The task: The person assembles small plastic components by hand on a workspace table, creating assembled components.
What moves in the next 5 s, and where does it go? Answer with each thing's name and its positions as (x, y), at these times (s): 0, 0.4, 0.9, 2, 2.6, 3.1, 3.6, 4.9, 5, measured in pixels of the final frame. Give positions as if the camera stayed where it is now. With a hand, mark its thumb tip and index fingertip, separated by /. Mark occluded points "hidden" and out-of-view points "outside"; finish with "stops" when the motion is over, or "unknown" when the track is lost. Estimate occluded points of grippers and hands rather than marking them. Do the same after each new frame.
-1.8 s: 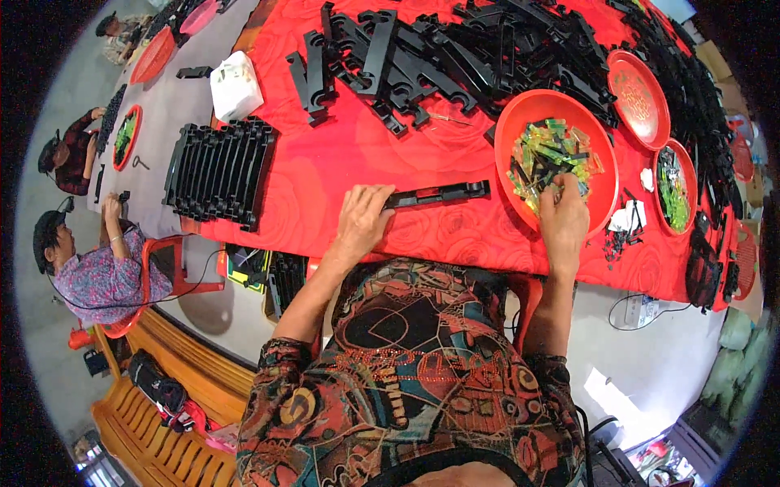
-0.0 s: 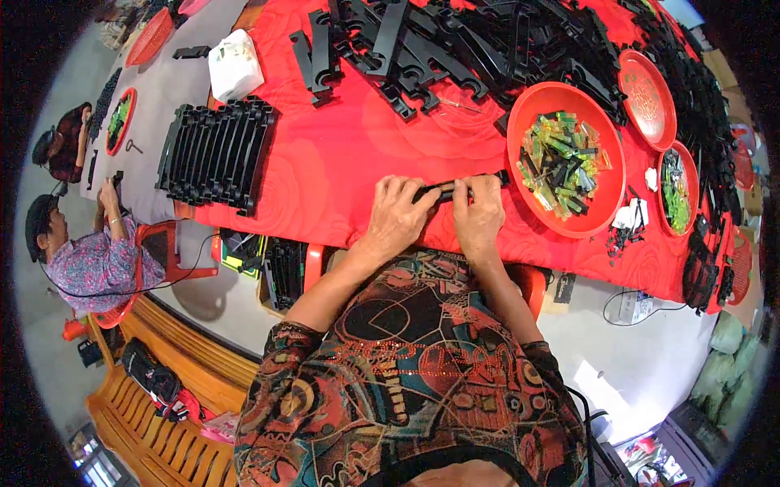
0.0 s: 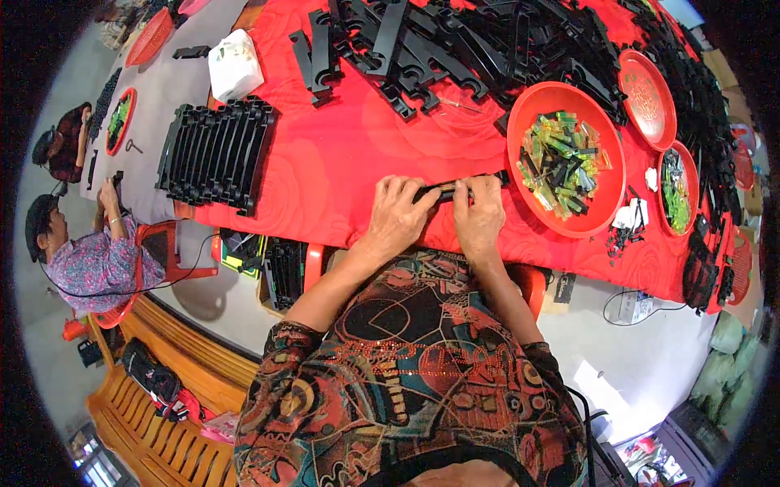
black plastic level frame: (447, 190) (446, 191) (449, 193) (449, 202) (447, 205) (446, 212) (442, 208) (427, 194) (426, 194)
small metal pressing tool: hidden hidden hidden (477, 201) (470, 206) (464, 211) (459, 209) (489, 220) (477, 209)
left hand: (423, 206)/(435, 189) (424, 209)/(435, 191) (427, 208)/(437, 191) (435, 221)/(426, 195) (435, 224)/(434, 204) (436, 234)/(436, 211) (431, 222)/(427, 206) (417, 196)/(413, 181) (418, 207)/(419, 189)
right hand: (461, 185)/(465, 182) (463, 207)/(457, 190) (468, 209)/(462, 190) (467, 195)/(469, 192) (458, 206)/(459, 203) (453, 208)/(458, 206) (446, 207)/(451, 205) (518, 185)/(505, 177) (518, 182)/(506, 172)

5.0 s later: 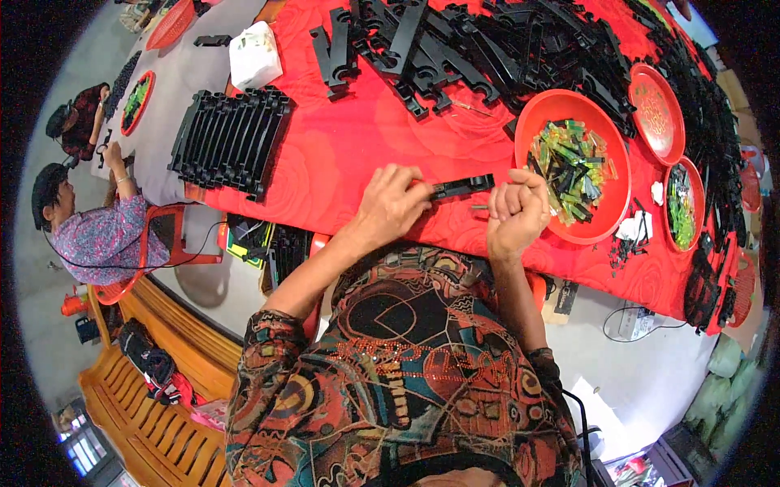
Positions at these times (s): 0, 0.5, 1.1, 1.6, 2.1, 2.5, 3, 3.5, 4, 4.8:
black plastic level frame: (434, 192) (431, 194) (431, 194) (431, 195) (434, 194) (434, 194) (435, 188) (433, 197) (447, 224) (459, 233)
small metal pressing tool: (483, 208) (451, 191) (448, 189) (443, 187) (481, 194) (478, 217) (474, 223) (486, 234) hidden hidden
green level vial: hidden hidden hidden hidden hidden hidden hidden hidden (442, 219) (461, 221)
left hand: (425, 204)/(427, 186) (420, 207)/(436, 192) (424, 208)/(437, 193) (426, 210)/(437, 195) (424, 207)/(425, 199) (421, 205)/(433, 191) (421, 200)/(443, 184) (418, 218)/(431, 195) (434, 245)/(443, 223) (438, 243)/(431, 208)
right hand: (524, 185)/(513, 174) (474, 169)/(460, 162) (467, 171)/(451, 166) (456, 176)/(442, 176) (522, 178)/(508, 172) (511, 195)/(500, 188) (505, 195)/(492, 190) (528, 210)/(518, 205) (479, 237)/(480, 216) (474, 240)/(498, 214)

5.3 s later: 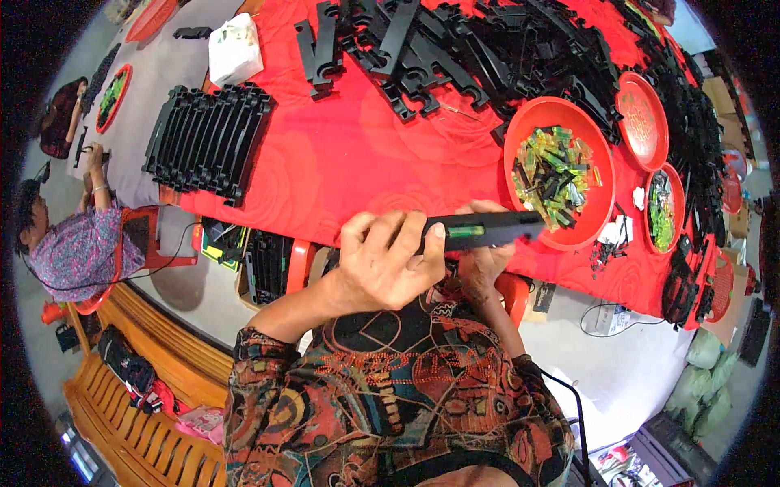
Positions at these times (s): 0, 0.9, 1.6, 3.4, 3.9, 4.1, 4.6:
black plastic level frame: (453, 231) (469, 206) (439, 193) (420, 185) (426, 189) (433, 194) (430, 194)
green level vial: (464, 230) (476, 199) hidden hidden (426, 188) (435, 190) (433, 190)
left hand: (426, 251)/(437, 234) (453, 237)/(458, 202) (423, 205)/(415, 203) (402, 203)/(415, 185) (404, 203)/(419, 190) (412, 206)/(427, 193) (416, 207)/(422, 192)
right hand: (468, 228)/(477, 204) (482, 196)/(467, 185) (441, 191)/(446, 182) (446, 157)/(430, 161) (588, 188)/(589, 182) (576, 184)/(580, 176) (565, 174)/(572, 166)

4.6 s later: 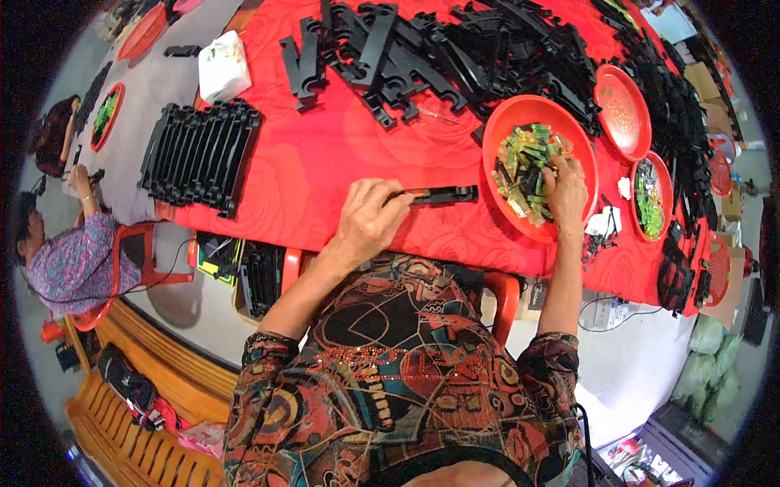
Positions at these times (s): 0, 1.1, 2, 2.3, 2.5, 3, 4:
small metal pressing tool: hidden (555, 193) (479, 248) (475, 239) (472, 238) (469, 209) (459, 195)
small black plastic cover strip: hidden (518, 188) (437, 249) (431, 238) (427, 234) (426, 201) (421, 195)
left hand: (402, 210)/(406, 195) (445, 242)/(447, 234) (424, 252)/(423, 270) (416, 240)/(419, 249) (414, 240)/(415, 240) (394, 215)/(396, 199) (385, 208)/(405, 196)
right hand: (548, 169)/(554, 161) (527, 179)/(529, 175) (447, 244)/(449, 232) (444, 232)/(450, 235) (439, 229)/(447, 234) (441, 200)/(446, 207) (439, 192)/(444, 199)

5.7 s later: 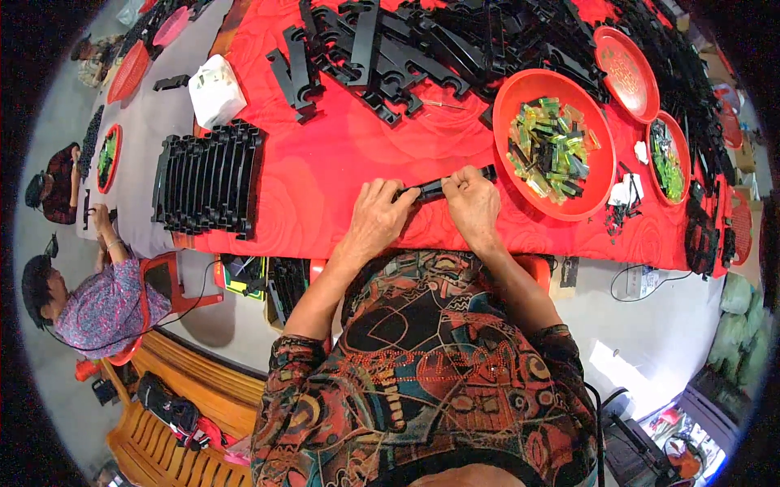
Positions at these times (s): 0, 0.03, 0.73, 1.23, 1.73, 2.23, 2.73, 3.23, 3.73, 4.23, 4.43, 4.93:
small metal pressing tool: (463, 186) (463, 186) (461, 189) (466, 184) (491, 201) (462, 177) (458, 178) (457, 178) (458, 176) (441, 182) (439, 181) (466, 190)
left hand: (404, 206)/(413, 191) (405, 206)/(413, 192) (419, 200)/(421, 188) (411, 204)/(427, 186) (420, 204)/(432, 185) (422, 204)/(432, 187) (423, 208)/(443, 182) (423, 208)/(442, 185) (422, 203)/(433, 185) (423, 206)/(430, 190) (425, 207)/(431, 192) (421, 204)/(421, 186)
right hand: (446, 180)/(455, 184) (446, 180)/(455, 184) (447, 181)/(455, 186) (450, 177)/(456, 182) (519, 184)/(504, 173) (486, 157)/(470, 152) (483, 154)/(464, 154) (478, 149)/(465, 153) (481, 151)/(467, 151) (460, 159)/(445, 161) (457, 162)/(443, 167) (494, 176)/(479, 174)

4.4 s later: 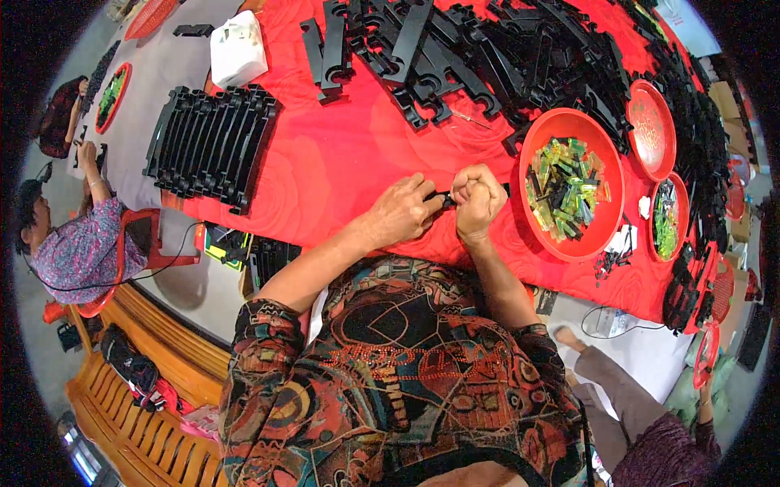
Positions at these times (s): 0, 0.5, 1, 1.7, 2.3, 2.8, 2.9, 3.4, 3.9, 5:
black plastic level frame: (446, 198) (438, 193) (442, 200) (446, 210) (441, 208) (441, 208) (441, 208) (437, 206) (406, 202) (168, 141)
small metal pressing tool: (451, 195) (478, 212) (489, 248) (489, 219) (478, 215) (469, 212) (467, 212) (476, 215) (487, 219) (469, 221)
small black plastic cover strip: (446, 197) (439, 188) (442, 194) (445, 205) (444, 207) (445, 208) (442, 207) (429, 199) (415, 191) hidden
left hand: (429, 215)/(438, 202) (426, 213)/(430, 195) (438, 196)/(458, 193) (427, 217)/(435, 203) stops
right hand: (473, 181)/(457, 182) (508, 205)/(494, 199) (522, 231)/(509, 224) (536, 207)/(524, 199) unknown

